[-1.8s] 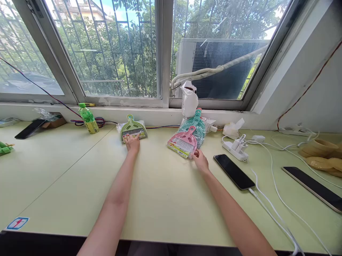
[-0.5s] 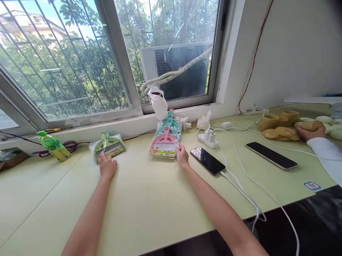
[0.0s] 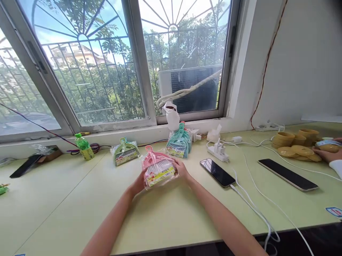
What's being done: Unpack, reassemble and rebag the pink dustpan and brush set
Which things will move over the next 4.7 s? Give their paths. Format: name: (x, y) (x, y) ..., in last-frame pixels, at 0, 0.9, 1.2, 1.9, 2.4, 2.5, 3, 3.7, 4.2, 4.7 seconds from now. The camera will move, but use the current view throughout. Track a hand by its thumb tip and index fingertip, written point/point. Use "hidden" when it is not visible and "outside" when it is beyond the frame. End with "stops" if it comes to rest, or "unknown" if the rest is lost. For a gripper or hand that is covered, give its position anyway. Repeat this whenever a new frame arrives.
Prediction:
pink dustpan: (158, 166) (142, 157) (141, 157) (159, 159) (158, 165) (157, 167) (161, 165) (163, 159) (164, 159) (166, 160)
pink brush with white bristles: (158, 167) (143, 158) (141, 158) (159, 161) (158, 166) (157, 168) (161, 166) (163, 161) (165, 161) (166, 161)
clear plastic bag: (159, 169) (141, 157) (139, 159) (156, 160) (155, 164) (154, 166) (154, 166) (158, 161) stops
colorful paper label card: (161, 176) (153, 226) (148, 230) (180, 170) stops
left hand: (149, 168)/(155, 170) (142, 166)/(143, 164) (140, 166)/(143, 164) (153, 172)/(154, 161) (150, 166)/(151, 158) (147, 163)/(150, 159) (138, 160)/(144, 164) (160, 183)/(162, 186) (159, 182)/(161, 185) (159, 183)/(160, 183)
right hand: (174, 161)/(171, 158) (164, 180)/(159, 177) (147, 213)/(140, 198) (164, 169)/(163, 176) (167, 167)/(169, 168) (167, 167)/(168, 167) (169, 167)/(170, 165) (172, 164)/(173, 162) stops

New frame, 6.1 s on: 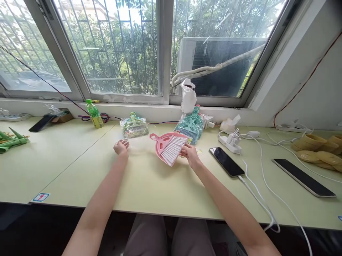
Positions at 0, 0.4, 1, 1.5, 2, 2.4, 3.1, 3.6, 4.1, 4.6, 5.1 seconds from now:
pink dustpan: (169, 147) (169, 143) (168, 146) (170, 150) (170, 151) (169, 151) (169, 151) (143, 130) (168, 162) stops
pink brush with white bristles: (170, 147) (170, 144) (171, 146) (174, 151) (174, 153) (173, 154) (173, 153) (212, 152) (196, 160) (195, 161) (197, 155)
clear plastic bag: (136, 138) (133, 145) stops
left hand: (122, 141)/(123, 139) (151, 138)/(150, 134) (162, 148)/(162, 140) (165, 152)/(167, 144) (165, 151)/(167, 144) (165, 151)/(168, 144) (165, 152)/(168, 145) (131, 131)/(132, 129) (159, 150)/(160, 151) (155, 144)/(155, 150) (158, 150)/(155, 154)
right hand: (181, 147)/(180, 143) (181, 145)/(181, 142) (169, 151)/(171, 143) (172, 149)/(176, 150) (172, 150)/(175, 149) (171, 150)/(173, 153) (172, 150)/(175, 153) (202, 144)/(203, 147) (194, 153)/(194, 155) (192, 153)/(194, 153) (193, 149)/(194, 148)

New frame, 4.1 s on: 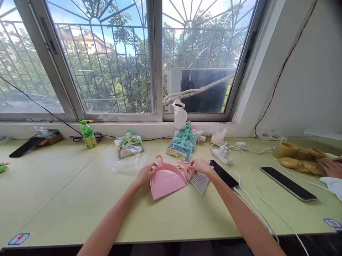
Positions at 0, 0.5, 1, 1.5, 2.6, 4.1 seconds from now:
pink dustpan: (167, 180) (166, 180) (167, 179) (170, 180) (183, 184) (182, 185)
pink brush with white bristles: (194, 176) (193, 176) (194, 170) (185, 180) (184, 186) (184, 187)
left hand: (158, 167)/(158, 168) (153, 162)/(154, 168) (156, 168)/(154, 172) (160, 172)/(157, 179) (164, 175)/(173, 172) (164, 174)/(169, 169)
right hand: (191, 168)/(192, 170) (189, 168)/(191, 168) (190, 164)/(191, 163) (180, 172)/(181, 171) (175, 174)/(176, 174) (174, 177)/(176, 177)

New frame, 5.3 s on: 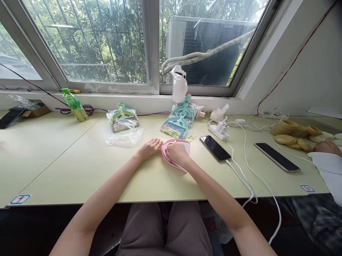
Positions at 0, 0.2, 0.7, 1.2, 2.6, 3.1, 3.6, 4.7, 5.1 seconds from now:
pink dustpan: (175, 154) (174, 155) (173, 158) (170, 158) (164, 165) (165, 164) (165, 158) (156, 135) (159, 134)
pink brush with white bristles: (175, 154) (174, 157) (173, 160) (171, 158) (163, 162) (164, 162) (165, 156) (157, 136) (159, 135)
colorful paper label card: (191, 138) (191, 138) (191, 138) (191, 138) (191, 138) (191, 138) (191, 138) (172, 144) (183, 128)
left hand: (157, 147)/(162, 143) (156, 144)/(160, 139) (155, 145)/(159, 138) (152, 140)/(159, 131) (164, 148)/(161, 153) (165, 148)/(157, 154) (163, 143)/(165, 146) (150, 134)/(149, 133) (155, 137)/(150, 132)
right hand: (169, 149)/(170, 152) (167, 150)/(168, 150) (164, 151)/(167, 151) (166, 143)/(167, 139) (163, 147)/(166, 153) (164, 148)/(166, 153) (167, 141)/(166, 143) (173, 139)/(172, 145) (183, 132)/(181, 126)

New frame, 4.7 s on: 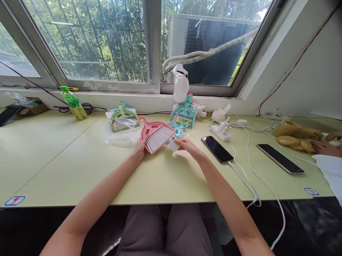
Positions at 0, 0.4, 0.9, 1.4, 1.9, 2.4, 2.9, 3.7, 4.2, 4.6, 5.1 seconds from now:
pink dustpan: (157, 135) (159, 135) (165, 137) (161, 135) (165, 137) (166, 138) (165, 138) (166, 137) (167, 139) (165, 140) (163, 142)
pink brush with white bristles: (157, 136) (160, 135) (162, 136) (160, 134) (163, 136) (163, 136) (163, 136) (164, 136) (165, 139) (164, 140) (162, 142)
clear plastic bag: (123, 139) (123, 139) (123, 139) (123, 139) (123, 139) (123, 139) (123, 139) (123, 139) (123, 138) (135, 130) (137, 126)
colorful paper label card: (173, 144) (185, 128) (173, 142) (170, 140) (171, 142) (171, 143) (171, 143) (171, 143) (172, 145) (171, 144) (168, 146)
left hand: (150, 134)/(150, 133) (155, 137)/(151, 133) (165, 146)/(159, 135) (164, 145)/(157, 133) (164, 143)/(164, 137) (163, 147)/(162, 135) (162, 147)/(162, 135) (163, 147)/(163, 136) (134, 135)/(128, 123) (134, 134)/(137, 131) (140, 131)/(142, 130)
right hand: (174, 140)/(173, 145) (184, 133)/(182, 126) (166, 144)/(164, 135) (173, 138)/(176, 132) (173, 141)/(176, 137) (173, 142)/(176, 138) (172, 143)/(176, 139) (173, 143)/(177, 139) (174, 143)/(178, 138) (174, 143)/(177, 138) (171, 144)/(175, 139)

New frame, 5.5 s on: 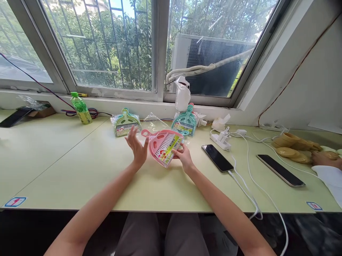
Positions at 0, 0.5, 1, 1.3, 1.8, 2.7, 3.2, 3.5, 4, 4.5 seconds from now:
pink dustpan: (164, 146) (166, 141) (169, 142) (168, 141) (169, 140) stops
pink brush with white bristles: (162, 145) (166, 141) (168, 141) (168, 140) (169, 139) stops
clear plastic bag: (151, 132) (161, 135) (165, 137) (164, 135) (166, 137) (169, 139) (170, 141) (170, 140) (171, 143) (172, 142)
left hand: (148, 136)/(139, 127) (159, 144)/(160, 138) (163, 149)/(164, 144) (163, 148)/(164, 144) (167, 149)/(174, 150) (168, 151)/(168, 146) (167, 152)/(167, 146) (167, 153)/(167, 146) (168, 151)/(170, 147) (167, 150)/(166, 142)
right hand: (172, 149)/(176, 143) (173, 147)/(178, 144) (176, 148)/(180, 143) (175, 146)/(180, 140) (175, 147)/(180, 142) (175, 148)/(180, 142) (184, 140)/(182, 142) (184, 140)/(182, 140) (178, 146)/(180, 144) (178, 147)/(180, 143)

